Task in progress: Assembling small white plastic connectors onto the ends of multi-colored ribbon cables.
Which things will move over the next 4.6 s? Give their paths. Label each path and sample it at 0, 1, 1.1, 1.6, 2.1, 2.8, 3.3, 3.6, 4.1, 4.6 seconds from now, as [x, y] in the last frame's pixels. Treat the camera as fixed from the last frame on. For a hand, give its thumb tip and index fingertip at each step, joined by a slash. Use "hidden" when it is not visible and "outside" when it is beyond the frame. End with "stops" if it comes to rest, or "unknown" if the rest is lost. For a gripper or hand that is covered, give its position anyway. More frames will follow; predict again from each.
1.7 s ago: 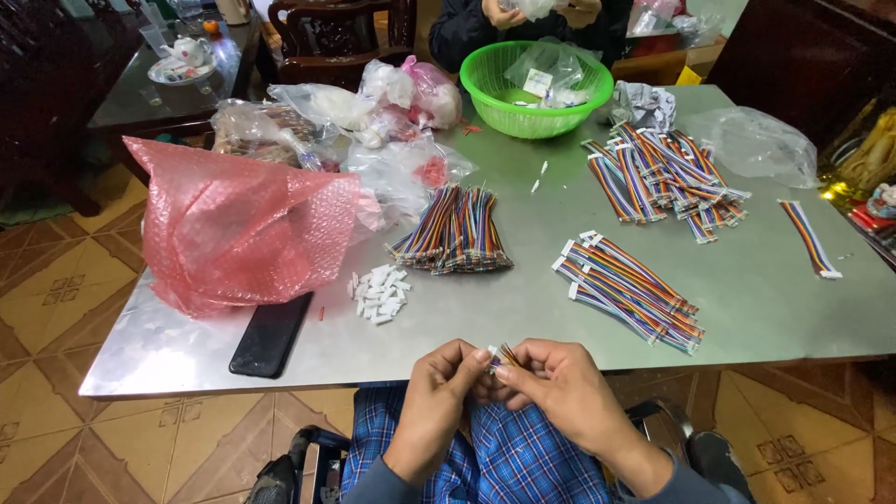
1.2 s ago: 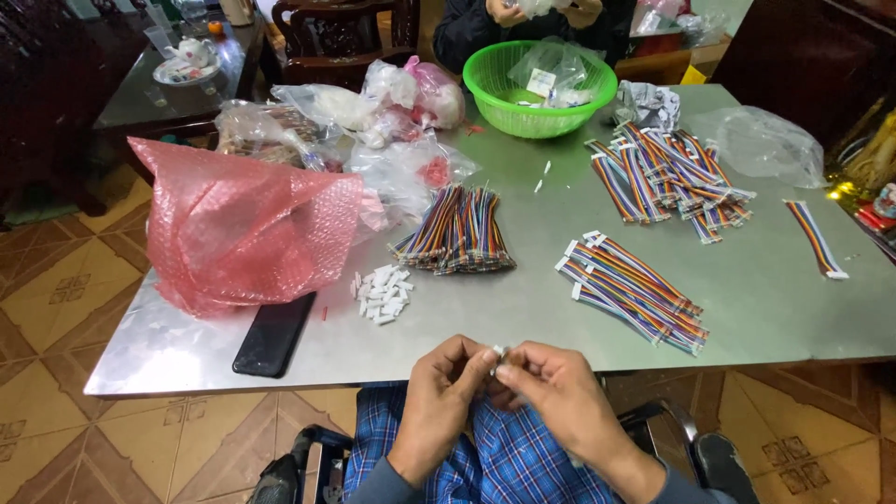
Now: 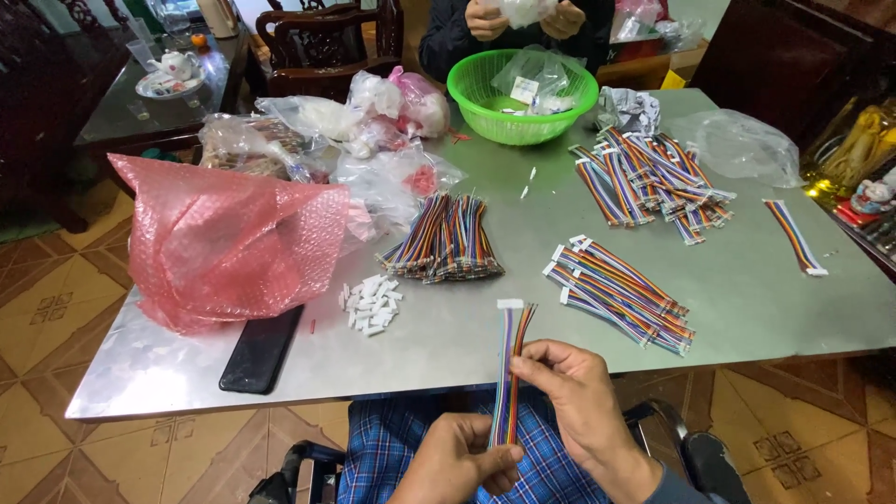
rainbow ribbon cable with white connector: [508, 385] [534, 442] [534, 439] [547, 430] [546, 439] [556, 440] [559, 440] [545, 426] [538, 414] [529, 399]
left hand: [527, 450]/[514, 460] [489, 370]/[487, 386] [487, 370]/[486, 379] [479, 380]/[487, 371] [480, 374]/[489, 364] [497, 382]/[496, 369] [503, 382]/[502, 369] [500, 376]/[499, 363] [504, 378]/[501, 365] [498, 373]/[497, 361]
right hand: [510, 363]/[512, 364] [490, 395]/[500, 406] [491, 389]/[492, 399] [503, 375]/[498, 380] [503, 383]/[499, 391] [512, 382]/[521, 397] [518, 377]/[523, 395] [517, 380]/[520, 395] [519, 379]/[525, 395] [509, 379]/[507, 389]

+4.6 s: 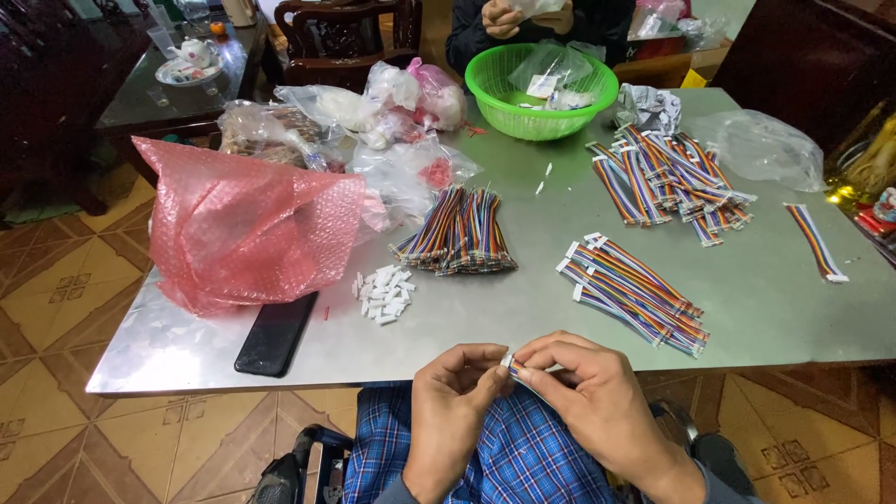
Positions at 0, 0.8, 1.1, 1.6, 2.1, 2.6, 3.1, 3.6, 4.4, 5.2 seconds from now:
rainbow ribbon cable with white connector: [539, 392] [541, 396] [537, 394] [528, 391] [531, 393] [546, 415] [548, 405] [579, 302] stops
split rainbow ribbon cable: hidden hidden hidden hidden hidden hidden hidden hidden [497, 277] [488, 310]
left hand: [509, 365]/[508, 354] [505, 365]/[505, 355] [503, 365]/[503, 355] [510, 374]/[508, 364] [502, 359]/[506, 376] [489, 355]/[488, 379] [483, 341]/[483, 368] [469, 323]/[471, 323] [476, 318]/[477, 339] [487, 359]/[482, 378]
right hand: [521, 372]/[518, 382] [516, 365]/[516, 382] [511, 375]/[508, 378] [516, 374]/[514, 385] [513, 371]/[510, 382] [507, 383]/[511, 395] [518, 383]/[529, 406] [529, 263]/[552, 278] [506, 295]/[504, 295] [485, 356]/[488, 362]

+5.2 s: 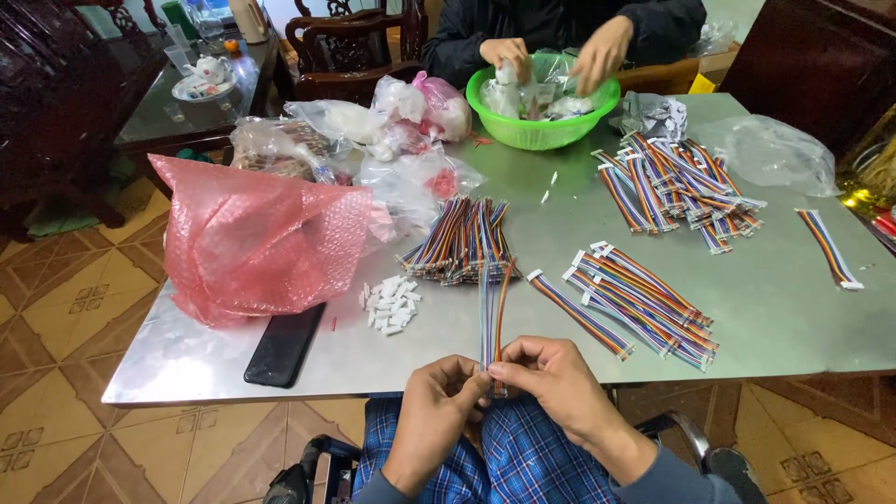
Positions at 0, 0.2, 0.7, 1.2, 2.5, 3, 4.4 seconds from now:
split rainbow ribbon cable: [491, 322] [493, 347] [522, 352] [522, 372] [543, 425] [560, 406] [541, 372]
left hand: [491, 370]/[486, 390] [487, 370]/[485, 389] [501, 402]/[500, 419] [504, 425]/[498, 437] [493, 373]/[485, 387] [394, 332]/[389, 331] [494, 362]/[500, 349]
right hand: [489, 367]/[492, 374] [503, 367]/[497, 371] [491, 385]/[504, 396] [496, 369]/[507, 383] [499, 393]/[514, 402] [518, 373]/[527, 383] [512, 372]/[507, 382]

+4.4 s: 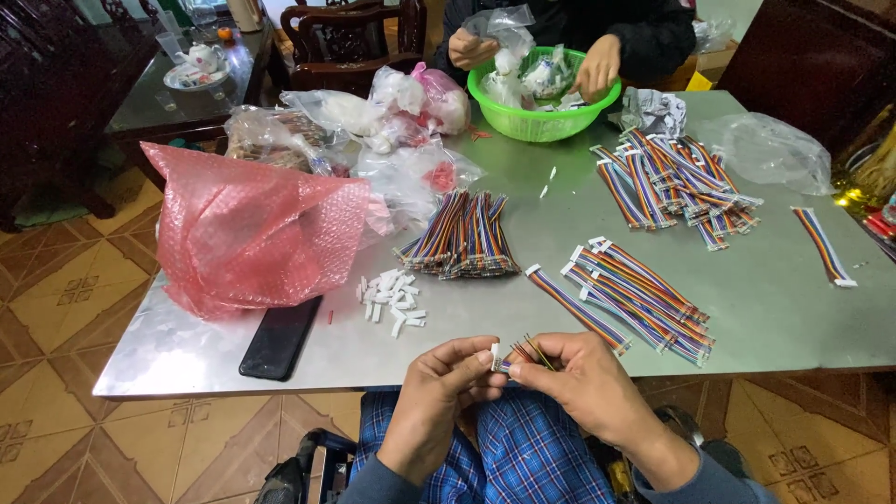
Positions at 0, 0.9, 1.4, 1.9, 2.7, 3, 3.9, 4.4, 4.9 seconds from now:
split rainbow ribbon cable: [539, 367] [541, 371] [538, 370] [535, 368] [530, 364] [553, 378] [510, 337] [524, 383] [533, 433]
small white plastic connector: [496, 357] [502, 365] [499, 363] [500, 362] [507, 354] [543, 300] [498, 263] [511, 312] [465, 387]
left hand: [492, 356]/[498, 344] [497, 371]/[503, 353] [497, 368]/[502, 351] [493, 359]/[502, 349] [502, 357]/[503, 364] [564, 435]/[557, 444] [519, 401]/[498, 417] [540, 454]/[517, 464] [527, 385]/[511, 362]
right hand: [510, 366]/[505, 377] [511, 370]/[523, 392] [509, 374]/[507, 384] [509, 370]/[512, 387] [512, 363]/[512, 374] [546, 317]/[537, 325] [507, 380]/[510, 390] [536, 337]/[536, 339] [505, 386]/[523, 401]

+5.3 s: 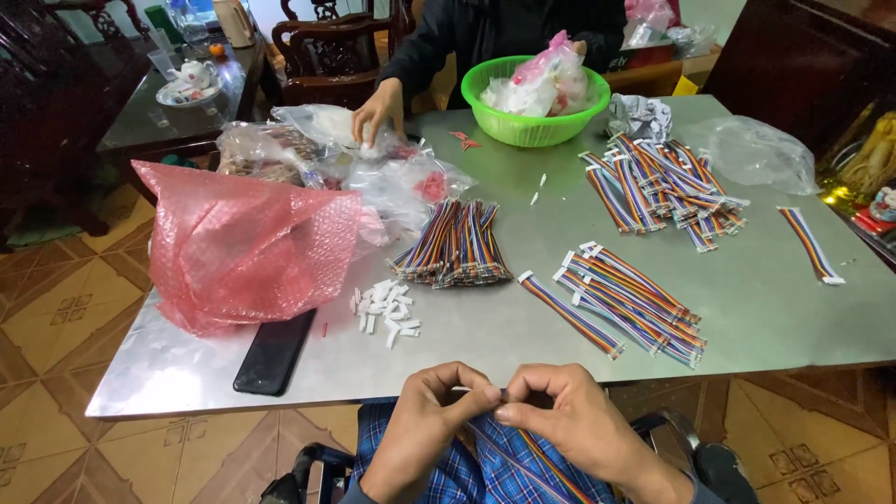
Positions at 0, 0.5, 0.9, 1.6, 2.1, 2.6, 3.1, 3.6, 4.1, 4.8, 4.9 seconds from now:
split rainbow ribbon cable: [532, 455] [546, 435] [549, 443] [546, 443] [549, 447] [552, 445] [528, 415] [520, 414] [506, 395] [530, 372] [565, 316]
small white plastic connector: [464, 396] [474, 393] [481, 392] [484, 384] [491, 380] [489, 374] [488, 377] [492, 382] [483, 376] [480, 346] [513, 295]
left hand: [501, 385]/[494, 400] [501, 385]/[498, 370] [479, 391]/[483, 381] [480, 378]/[485, 368] [492, 385]/[490, 369] [488, 380]/[487, 364] [489, 383]/[489, 371] [492, 388]/[492, 375] [479, 372]/[483, 396] [467, 354]/[474, 377] [453, 344]/[462, 352]
right hand: [497, 410]/[515, 421] [504, 377]/[504, 389] [510, 376]/[505, 386] [501, 386]/[501, 398] [508, 385]/[512, 400] [499, 385]/[500, 398] [499, 382]/[502, 401] [497, 385]/[506, 404] [490, 401]/[484, 391] [510, 367]/[517, 381] [541, 316]/[547, 328]

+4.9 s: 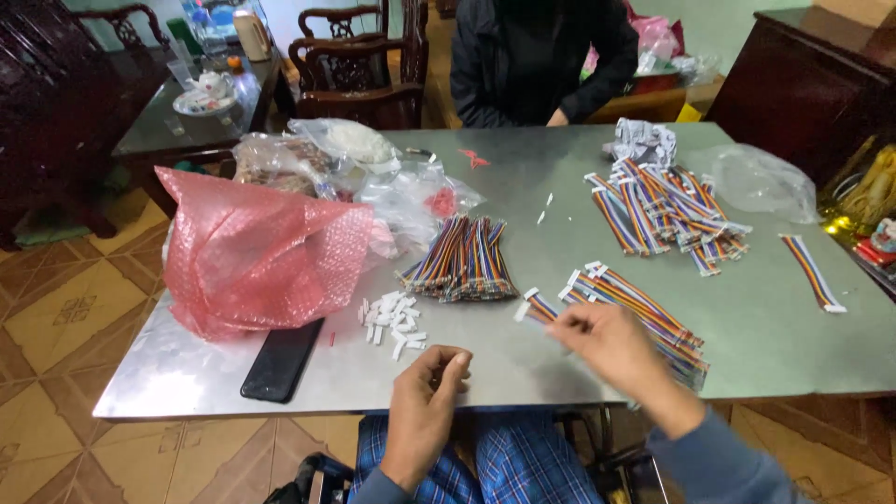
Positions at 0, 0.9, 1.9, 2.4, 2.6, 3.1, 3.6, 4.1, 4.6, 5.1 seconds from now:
split rainbow ribbon cable: [574, 333] hidden [598, 336] stops
small white plastic connector: [522, 311] hidden [544, 306] stops
split rainbow ribbon cable: hidden [495, 242] [501, 343] [501, 356] [516, 361] [529, 396] [527, 437] [524, 461] [528, 415] [550, 421]
left hand: [463, 357]/[471, 365] [472, 377]/[474, 380] [496, 397]/[491, 415] [494, 399]/[492, 416] [506, 407]/[501, 423] [515, 455]/[510, 464] [500, 429]/[498, 415] [501, 405]/[495, 410] [489, 393]/[480, 409] [405, 350]/[387, 357]
right hand: [549, 332]/[555, 345] [516, 273]/[513, 271] [494, 395]/[495, 400] [501, 393]/[506, 404] [498, 405]/[494, 396] [509, 391]/[530, 402] [504, 401]/[521, 414] [492, 423]/[519, 435] [495, 415]/[509, 428] [511, 391]/[518, 401]

